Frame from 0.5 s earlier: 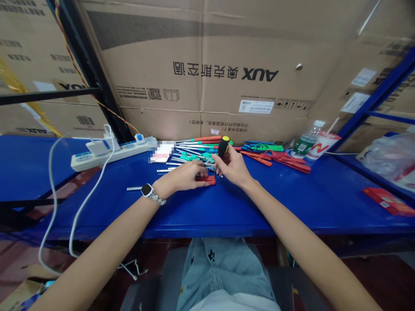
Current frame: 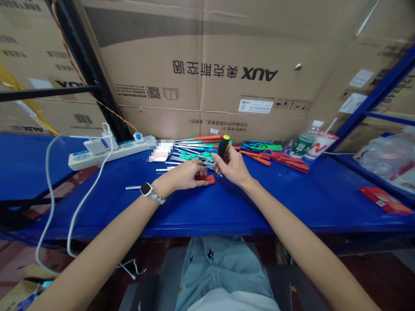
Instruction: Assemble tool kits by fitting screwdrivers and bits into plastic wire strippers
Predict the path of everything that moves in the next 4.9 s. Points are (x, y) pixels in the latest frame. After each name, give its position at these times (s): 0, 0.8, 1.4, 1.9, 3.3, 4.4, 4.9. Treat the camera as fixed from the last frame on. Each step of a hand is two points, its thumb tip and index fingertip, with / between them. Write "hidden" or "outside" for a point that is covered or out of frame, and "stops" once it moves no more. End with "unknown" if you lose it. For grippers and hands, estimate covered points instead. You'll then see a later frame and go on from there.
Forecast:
black and yellow screwdriver: (221, 151) (222, 152) (220, 153) (218, 152) (219, 150) (211, 151) (213, 150)
red plastic tool with long metal shaft: (203, 180) (203, 179) (204, 179) (203, 179) (193, 181) stops
left hand: (211, 183)/(207, 180) (211, 183)/(205, 180) (210, 183)/(206, 180) (210, 183)/(205, 179) (226, 138)/(228, 136) (217, 138)/(222, 143) (218, 136)/(221, 145)
right hand: (211, 154)/(216, 154) (210, 154)/(217, 155) (208, 156)/(215, 156) (204, 157)/(215, 156) (207, 158)/(212, 160) (204, 158)/(204, 160) (205, 159)/(206, 158)

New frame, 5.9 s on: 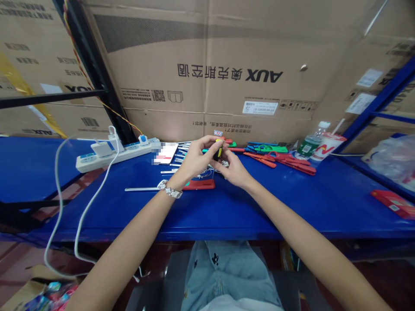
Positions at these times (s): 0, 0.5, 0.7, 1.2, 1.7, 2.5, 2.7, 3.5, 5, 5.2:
black and yellow screwdriver: (218, 154) (217, 155) (217, 155) (215, 154) (222, 155) (221, 154) (234, 147) hidden (247, 180) (247, 180)
red plastic tool with long metal shaft: (198, 185) (198, 185) (198, 185) (205, 182) (209, 182) (210, 184) (211, 184) (218, 181) hidden (224, 147)
left hand: (226, 142)/(226, 146) (227, 143)/(231, 145) (221, 140)/(228, 142) (216, 186)/(215, 182) (218, 186)/(217, 182) (220, 187)/(219, 182) (222, 187)/(219, 183) (215, 186)/(212, 178) (240, 150)/(241, 150) (256, 150)/(256, 148)
right hand: (207, 161)/(211, 158) (206, 163)/(214, 162) (210, 165)/(211, 165) (207, 160)/(211, 159) (212, 159)/(217, 157) (211, 160)/(222, 160) (227, 148)/(234, 156) (221, 187)/(217, 174) (261, 154)/(252, 149) (274, 153)/(268, 147)

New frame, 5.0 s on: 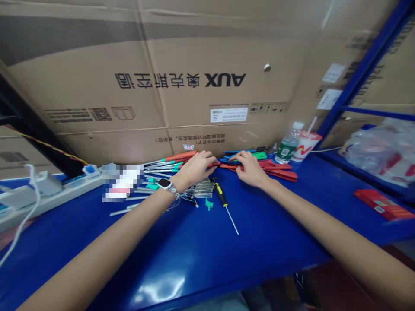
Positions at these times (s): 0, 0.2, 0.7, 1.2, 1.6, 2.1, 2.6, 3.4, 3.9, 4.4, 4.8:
green plastic handle shell: (257, 156) (243, 158) (246, 157) (212, 161) (182, 206) (181, 223) (182, 225) stops
green plastic handle shell: hidden (246, 156) (252, 153) (217, 156) (162, 214) (153, 233) (149, 249) (177, 177) (173, 174) (182, 178) (182, 178)
left hand: (215, 166)/(216, 166) (234, 163)/(234, 159) (235, 158)/(235, 159) (196, 167)/(204, 162) (158, 214)/(171, 208) (162, 236)/(168, 227) (179, 215)/(181, 197) (181, 237)/(180, 219) (170, 185)/(173, 184) (173, 175)/(175, 175) (175, 172)/(177, 170)
right hand: (239, 167)/(229, 162) (253, 163)/(247, 156) (251, 161)/(246, 153) (222, 163)/(214, 157) (197, 209)/(183, 197) (190, 197)/(187, 197) (190, 193)/(189, 196) (193, 170)/(194, 165) (194, 166)/(190, 161) (198, 185)/(199, 183) (195, 178)/(196, 178)

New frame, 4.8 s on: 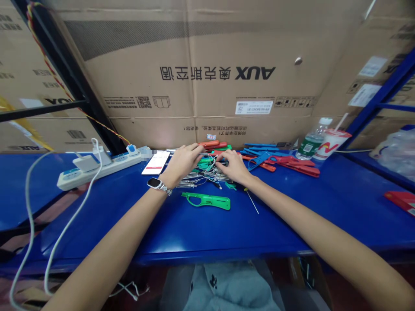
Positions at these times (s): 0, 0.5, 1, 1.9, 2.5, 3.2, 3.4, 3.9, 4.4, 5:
metal shaft with attached wires: hidden hidden hidden hidden hidden (197, 158) (197, 159) (188, 182) (185, 194) (183, 194)
left hand: (201, 155)/(202, 154) (197, 157)/(197, 157) (196, 156)/(200, 150) (195, 153)/(199, 148) (194, 156)/(200, 152) (196, 159)/(200, 155) (196, 158)/(201, 154) (190, 181)/(190, 186) (193, 200)/(195, 192) (207, 205)/(201, 197)
right hand: (216, 163)/(217, 164) (219, 162)/(217, 164) (219, 170)/(218, 172) (216, 163)/(209, 154) (209, 162)/(206, 165) (209, 173)/(207, 163) (211, 168)/(209, 162) (215, 187)/(213, 186) (212, 196)/(209, 193) (216, 191)/(210, 188)

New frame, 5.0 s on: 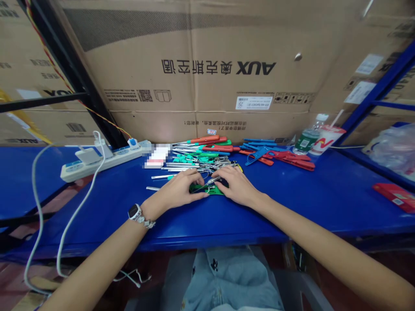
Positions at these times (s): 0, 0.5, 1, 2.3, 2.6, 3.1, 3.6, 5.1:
metal shaft with attached wires: (185, 186) (183, 189) (184, 190) (173, 193) stops
left hand: (208, 195)/(203, 188) (208, 196)/(205, 194) (208, 197)/(204, 195) (208, 195)/(209, 194) (209, 196)/(210, 194) (209, 194)/(211, 193) (205, 190)/(209, 193) (208, 196)/(211, 198)
right hand: (216, 183)/(211, 180) (217, 193)/(211, 189) (216, 192)/(209, 190) (214, 194)/(211, 193) (215, 194)/(212, 193) (215, 195)/(212, 192) (213, 194)/(215, 194) (216, 187)/(211, 187)

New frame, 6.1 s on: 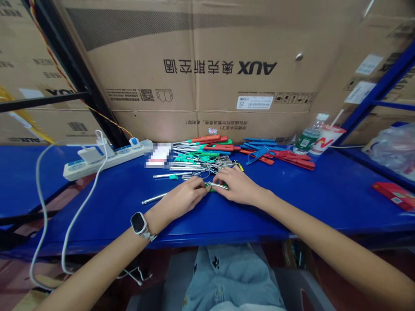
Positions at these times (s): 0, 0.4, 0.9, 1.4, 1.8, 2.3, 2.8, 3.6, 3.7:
metal shaft with attached wires: (172, 194) (184, 183) (186, 182) (188, 183) (188, 183) (188, 183) (192, 185) (179, 188) (179, 188)
left hand: (208, 192)/(211, 194) (193, 191)/(200, 182) (187, 187)/(196, 186) (198, 189)/(201, 186) (200, 184)/(204, 188) (199, 186)/(201, 190) (206, 195)/(204, 187) (210, 194)/(205, 186) (211, 194)/(208, 182)
right hand: (212, 188)/(215, 187) (214, 185)/(215, 186) (215, 186)/(214, 186) (214, 186)/(214, 186) (214, 185)/(214, 185) (217, 182)/(214, 184) (222, 183)/(221, 188) (218, 186)/(218, 184) (218, 186)/(217, 184)

